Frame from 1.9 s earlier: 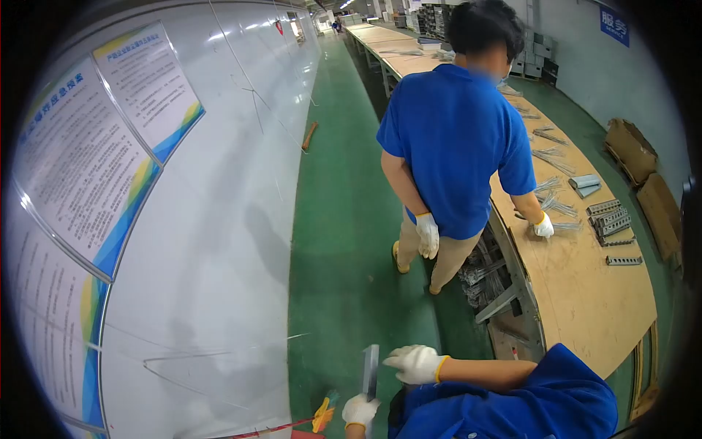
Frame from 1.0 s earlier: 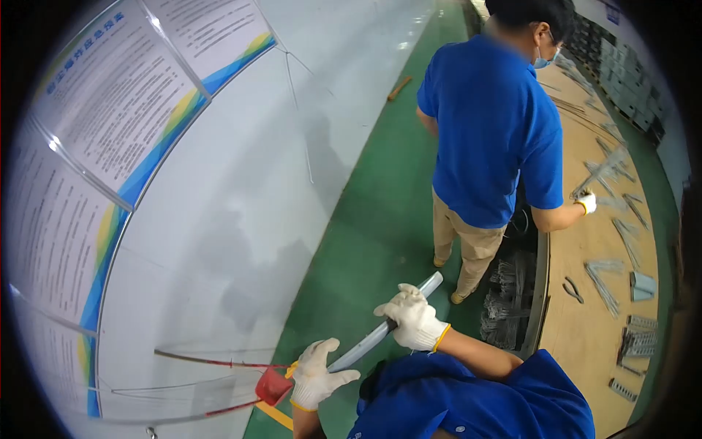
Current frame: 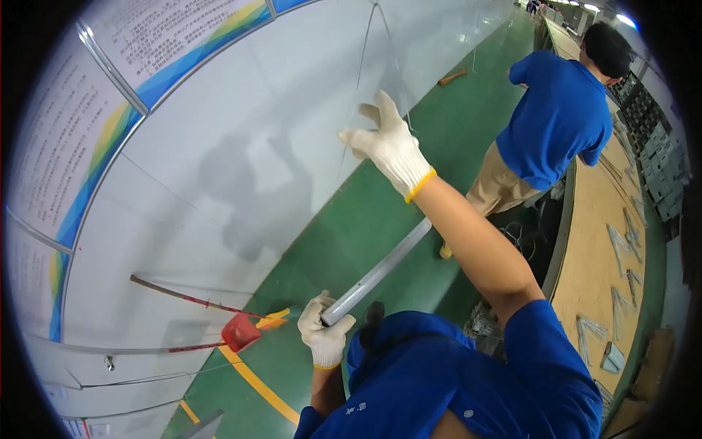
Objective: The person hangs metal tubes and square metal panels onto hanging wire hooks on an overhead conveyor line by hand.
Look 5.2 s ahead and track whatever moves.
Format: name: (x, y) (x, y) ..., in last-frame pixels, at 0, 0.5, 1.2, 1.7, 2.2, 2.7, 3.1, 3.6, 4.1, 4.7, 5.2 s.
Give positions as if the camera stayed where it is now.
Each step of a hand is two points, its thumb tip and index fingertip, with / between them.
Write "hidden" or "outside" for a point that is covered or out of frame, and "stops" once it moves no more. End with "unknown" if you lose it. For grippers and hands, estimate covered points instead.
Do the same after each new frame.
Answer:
square metal panel with cutout: (378, 272) (367, 275) (371, 273) (371, 271) (368, 268) (367, 271) (389, 274) (371, 286) (366, 288) (357, 287) (283, 295)
V-shaped wire hook: (363, 60) (334, 145) (336, 150) (329, 147) (242, 163) (242, 163) (242, 163) (248, 203) (239, 220) (218, 232) hidden
left hand: (347, 317)/(334, 315) (344, 312)/(325, 311) (344, 312)/(326, 309) (342, 309)/(324, 306) (337, 306)/(319, 303) (292, 283)/(273, 273) (411, 223)/(392, 190) (372, 253)/(370, 252) (366, 263)/(365, 261) (363, 275)/(355, 267) (389, 340)/(387, 332)
right hand: (346, 130)/(368, 107) (315, 198)/(306, 198) (324, 208)/(313, 208) (322, 202)/(312, 204) (429, 229)/(427, 212) (428, 274)/(427, 260) (420, 287)/(421, 275) (427, 292)/(430, 280) (421, 291)/(423, 279) (410, 286)/(411, 254) (463, 383)/(469, 373)

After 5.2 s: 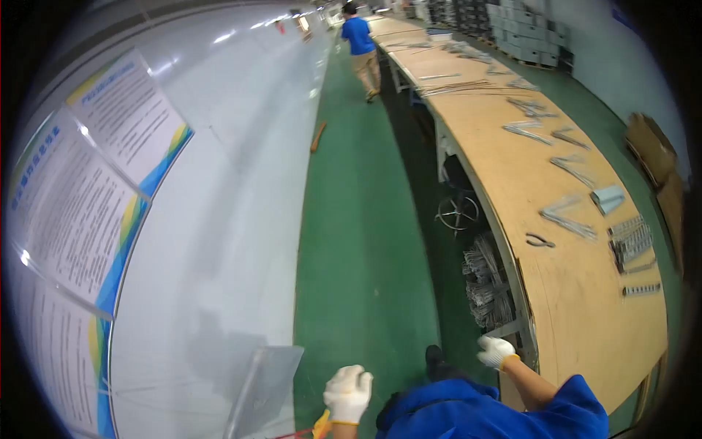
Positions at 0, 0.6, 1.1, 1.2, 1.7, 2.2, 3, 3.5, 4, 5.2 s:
left hand: (366, 374)/(360, 370) (449, 429)/(442, 419) outside outside outside outside/(580, 437) (575, 426)/(583, 414) (570, 421)/(579, 413) (576, 425)/(583, 418) outside
right hand: (481, 355)/(482, 343) outside outside outside outside outside outside outside outside outside

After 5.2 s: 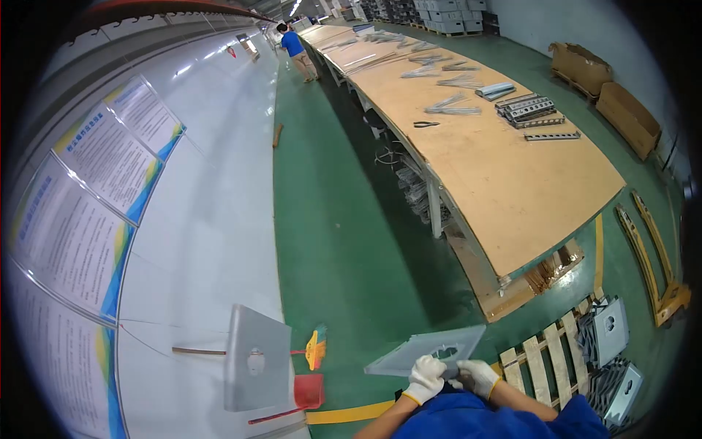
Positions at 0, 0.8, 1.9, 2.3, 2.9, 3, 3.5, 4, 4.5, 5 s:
square metal panel with cutout: (428, 351) (363, 220) (273, 186) (264, 168) (254, 153) (254, 152) (254, 151) (255, 153) stops
V-shaped wire hook: hidden hidden (229, 117) (225, 120) (221, 136) (222, 137) (223, 141) (222, 149) (222, 155) (211, 163)
left hand: (438, 376)/(440, 373) (356, 268)/(353, 268) (284, 223)/(279, 223) (274, 202)/(266, 204) (262, 175)/(255, 178) (261, 173)/(254, 178) (263, 175)/(256, 178) (264, 179)/(257, 181) (263, 183)/(256, 182) (266, 189)/(258, 191)
right hand: (458, 364)/(453, 369) (440, 232)/(440, 230) (264, 138)/(265, 139) (229, 132)/(230, 134) (234, 147)/(230, 150) (234, 148)/(231, 150) (237, 149)/(234, 150) (236, 151)/(234, 152) (238, 153)/(235, 154) (254, 144)/(252, 146)

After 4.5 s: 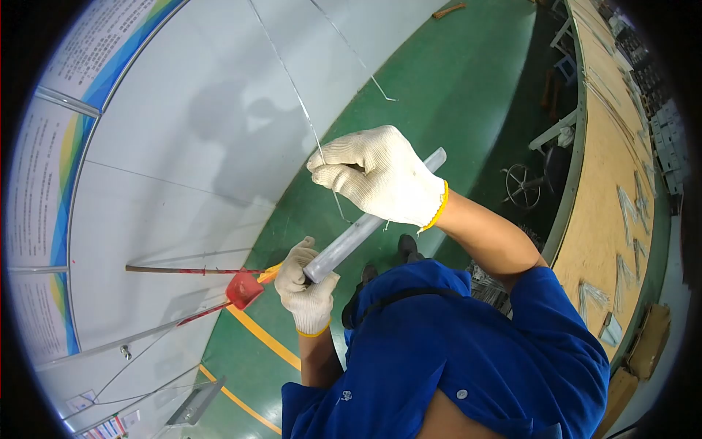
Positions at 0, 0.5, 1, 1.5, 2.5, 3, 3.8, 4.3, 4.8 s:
square metal panel with cutout: (365, 225) (359, 227) (370, 219) (376, 208) (373, 214) (331, 190) (296, 170) stops
V-shaped wire hook: (296, 93) (256, 90) (256, 90) (253, 96) (225, 138) hidden hidden hidden hidden
left hand: (329, 273)/(316, 272) (326, 279)/(312, 271) (310, 260)/(294, 240) (406, 126)/(402, 119) (372, 178)/(369, 184) unknown
right hand: (329, 175)/(318, 164) (394, 170)/(387, 156) (435, 206)/(427, 187) (436, 222)/(435, 207) (430, 217)/(429, 204) unknown

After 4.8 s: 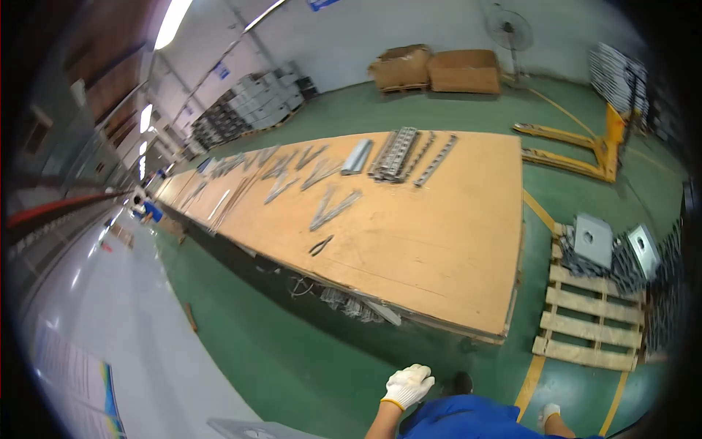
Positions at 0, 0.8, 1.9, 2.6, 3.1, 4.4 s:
square metal panel with cutout: (592, 239) (592, 239) (592, 239) (592, 239) (584, 242) (610, 266)
left hand: (431, 379)/(425, 375) (503, 375)/(494, 371) (538, 273)/(531, 263) (517, 251)/(509, 227) (518, 249)/(509, 228) (550, 249)/(540, 240)
right hand: (536, 408)/(535, 411) (556, 422)/(555, 424) (591, 408)/(590, 408) (601, 319)/(602, 321) (572, 262)/(567, 265) (622, 290)/(620, 287)

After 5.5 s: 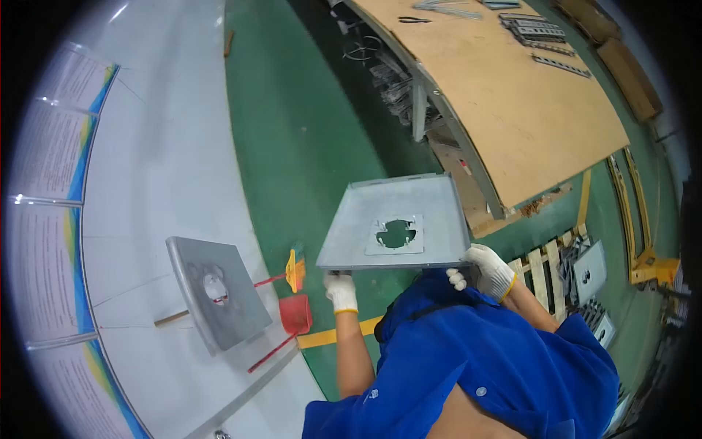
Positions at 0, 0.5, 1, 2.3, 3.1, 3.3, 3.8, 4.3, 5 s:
square metal panel with cutout: (395, 225) (335, 120) (287, 94) (219, 69) (196, 68) (195, 67) (195, 69) (195, 71) (204, 66)
V-shaped wire hook: hidden hidden hidden (157, 34) (155, 58) (156, 59) (158, 65) (159, 73) (136, 108)
left hand: (338, 260)/(337, 254) (286, 169)/(279, 169) (270, 125)/(254, 127) (224, 93)/(217, 98) (202, 83)/(195, 89) (201, 81)/(194, 89) (202, 83)/(196, 92) (202, 86)/(195, 94) (203, 93)/(197, 101)
right hand: (462, 255)/(452, 258) (425, 120)/(417, 142) (357, 61)/(351, 81) (178, 35)/(181, 32) (163, 62)/(163, 65) (165, 62)/(166, 65) (166, 65)/(165, 67) (166, 67)/(165, 69) (250, 49)/(237, 49)

